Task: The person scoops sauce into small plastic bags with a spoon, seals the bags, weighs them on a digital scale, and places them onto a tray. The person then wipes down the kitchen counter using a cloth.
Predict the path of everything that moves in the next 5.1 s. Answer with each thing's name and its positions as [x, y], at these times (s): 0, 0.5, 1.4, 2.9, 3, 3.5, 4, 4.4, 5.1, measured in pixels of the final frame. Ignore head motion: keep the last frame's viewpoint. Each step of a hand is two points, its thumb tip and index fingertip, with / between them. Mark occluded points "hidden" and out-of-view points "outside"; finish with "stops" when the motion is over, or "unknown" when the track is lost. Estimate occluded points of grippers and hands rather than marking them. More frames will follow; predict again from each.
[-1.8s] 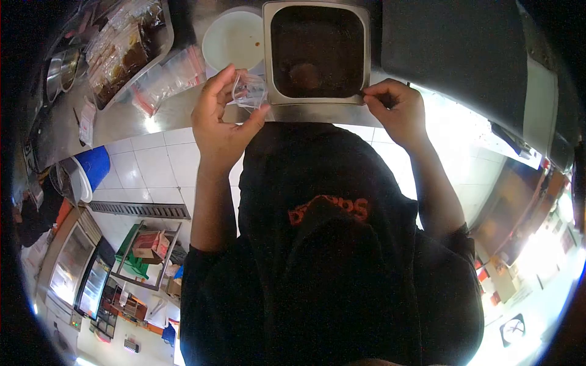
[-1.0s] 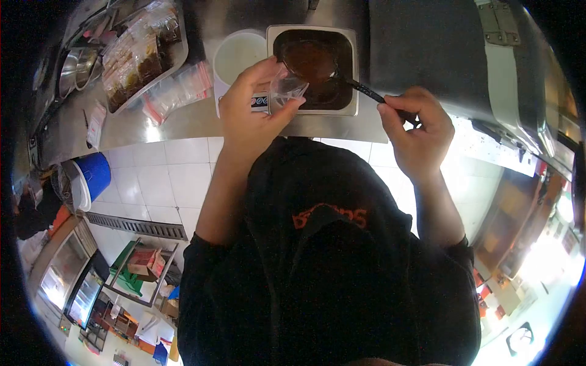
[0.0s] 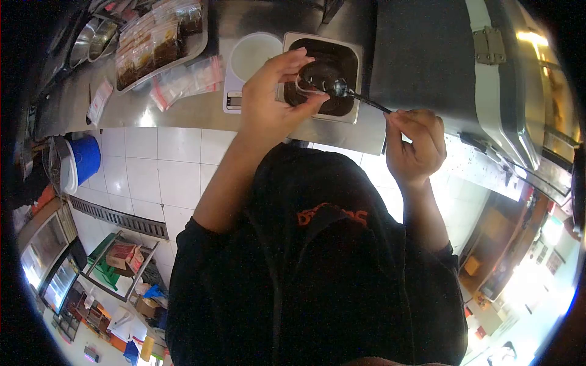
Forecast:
black long-handled spoon: [353, 94] [363, 96] hidden hidden hidden [346, 113] hidden hidden hidden
small clear zip bag: [312, 84] [302, 76] [388, 125] [165, 26] [176, 24] hidden hidden hidden hidden
left hand: [324, 96]/[303, 51] [306, 89]/[286, 52] [376, 129]/[379, 93] unknown
right hand: [389, 115]/[393, 121] [382, 111]/[384, 108] [425, 117]/[446, 74] [167, 30]/[172, 25] [178, 19]/[182, 15] [262, 136]/[257, 121] [335, 331]/[343, 333] [342, 335]/[346, 336] [332, 316]/[331, 317]

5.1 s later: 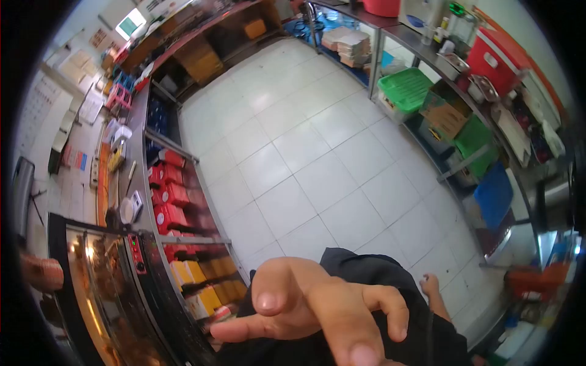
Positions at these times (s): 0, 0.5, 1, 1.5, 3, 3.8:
left hand: [220, 339]/[246, 286] [362, 176]/[377, 134] [397, 335]/[391, 344] [435, 328]/[436, 325] [459, 325]/[456, 321] [546, 292]/[547, 291]
right hand: [419, 282]/[424, 276] [427, 247]/[428, 244] [399, 187]/[399, 186] [348, 314]/[345, 312] outside unknown

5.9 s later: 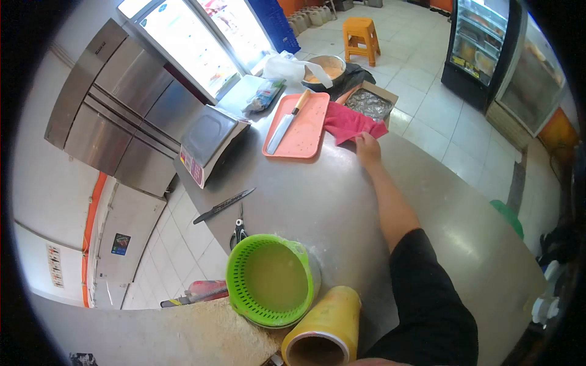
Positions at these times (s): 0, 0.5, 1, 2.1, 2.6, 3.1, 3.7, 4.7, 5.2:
pink cloth: [352, 123] [380, 230] [421, 253] hidden hidden hidden hidden hidden hidden
right hand: [361, 138]/[362, 136] [431, 242]/[421, 227] [397, 248]/[400, 242] unknown

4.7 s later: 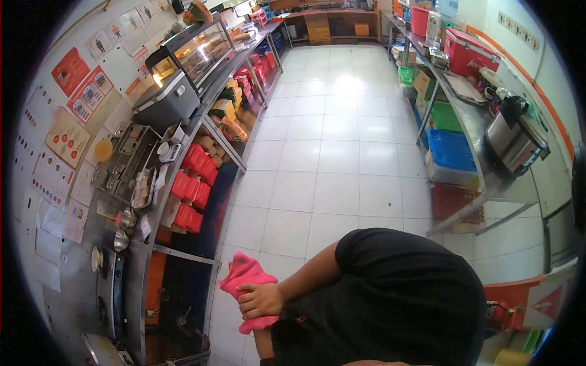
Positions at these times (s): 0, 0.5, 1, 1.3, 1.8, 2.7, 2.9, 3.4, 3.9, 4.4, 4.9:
pink cloth: [249, 285] [255, 285] [259, 283] [241, 300] [268, 276] [212, 340] [202, 344] [169, 288] [140, 256] stops
left hand: [231, 288]/[232, 277] [234, 283]/[234, 273] [234, 281]/[234, 273] [226, 285]/[224, 277] [230, 282]/[219, 277] [207, 336]/[208, 330] [199, 343]/[200, 340] [157, 285]/[163, 291] [129, 260]/[130, 253] [136, 248]/[130, 253] [134, 240]/[133, 241]
right hand: [261, 321]/[248, 319] [259, 317]/[259, 311] [258, 315]/[257, 312] [261, 303]/[255, 302] [249, 281]/[238, 277] [261, 286]/[235, 278] [271, 274]/[249, 261] [243, 231]/[235, 223] [218, 206]/[215, 201] [187, 198]/[191, 196] [220, 186]/[223, 187]

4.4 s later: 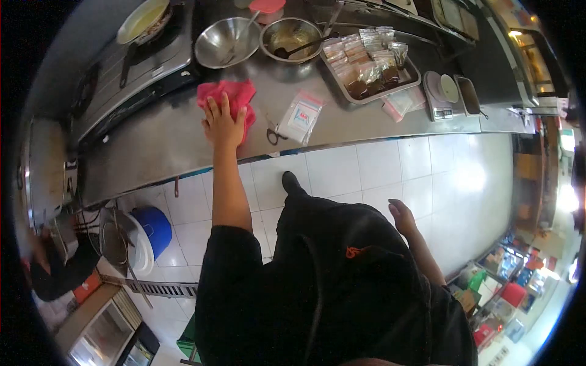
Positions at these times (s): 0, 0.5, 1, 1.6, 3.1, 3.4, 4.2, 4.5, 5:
small clear zip bag: hidden hidden [405, 105] [406, 105] [435, 99] [439, 106] [453, 123] [442, 168] [387, 261]
left hand: [240, 108]/[218, 95] [266, 136]/[259, 127] [322, 192]/[308, 189] [379, 136]/[371, 132] [435, 112]/[432, 112] [436, 109]/[434, 108] [458, 131]/[441, 119] [460, 190]/[434, 148] [396, 252]/[384, 255]
right hand: [389, 209]/[389, 203] [402, 226]/[401, 227] [416, 112]/[414, 104] [414, 102]/[411, 99] [440, 110]/[439, 109] [440, 116]/[444, 111] [454, 122]/[451, 125] [445, 166]/[435, 163] [395, 253]/[387, 256]

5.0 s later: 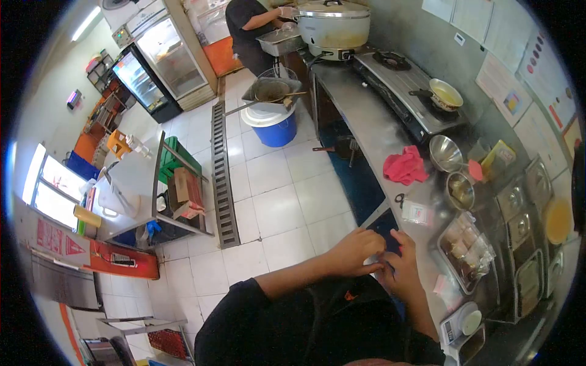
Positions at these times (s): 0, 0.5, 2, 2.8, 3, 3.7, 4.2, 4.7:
black long-handled spoon: hidden hidden [471, 356] [462, 360] [460, 362] [472, 364] [479, 359] [479, 360]
small clear zip bag: [375, 260] [387, 255] [483, 327] [483, 335] [481, 336] [482, 344] [484, 348] [484, 349]
left hand: [380, 270]/[380, 255] [387, 265]/[386, 260] [477, 337]/[490, 322] [476, 343]/[489, 330] [474, 344]/[488, 332] [476, 350]/[489, 339] [478, 353]/[491, 341] [478, 354]/[492, 343]
right hand: [382, 264]/[383, 254] [410, 288]/[426, 269] [472, 362]/[472, 360] outside/[464, 365] outside outside outside outside

